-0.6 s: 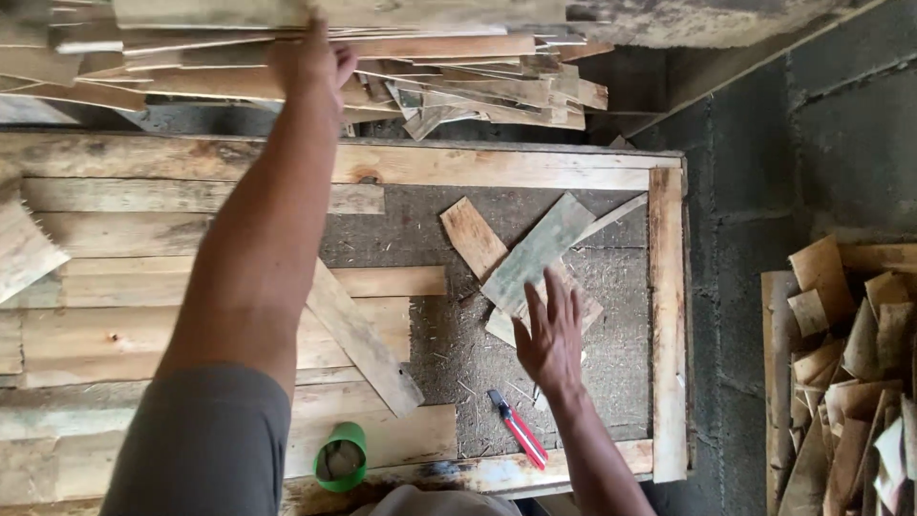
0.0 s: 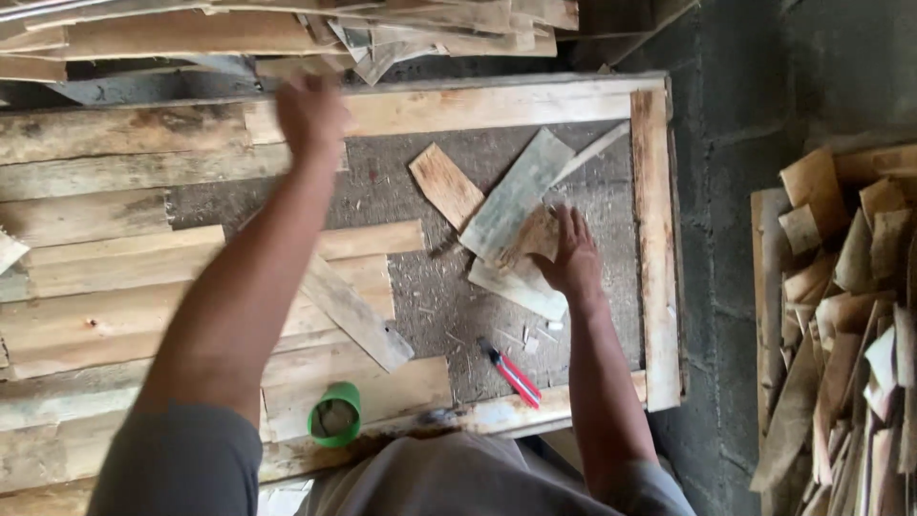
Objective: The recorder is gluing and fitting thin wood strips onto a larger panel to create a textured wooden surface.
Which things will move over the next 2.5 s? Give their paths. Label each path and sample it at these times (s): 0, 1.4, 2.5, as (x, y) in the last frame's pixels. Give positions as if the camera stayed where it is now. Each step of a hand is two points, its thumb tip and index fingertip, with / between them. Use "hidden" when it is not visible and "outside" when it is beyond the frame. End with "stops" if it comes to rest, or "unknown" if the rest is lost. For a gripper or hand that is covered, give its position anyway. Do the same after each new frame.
wide gray-green wood strip: (516, 195) (369, 239) (422, 257)
long narrow wood strip: (570, 166) (546, 198) (425, 289)
left hand: (329, 64)/(329, 91) (384, 304)/(365, 289) (452, 329)/(441, 302)
right hand: (531, 256)/(562, 204) (520, 221)/(511, 207) (413, 269)/(415, 247)

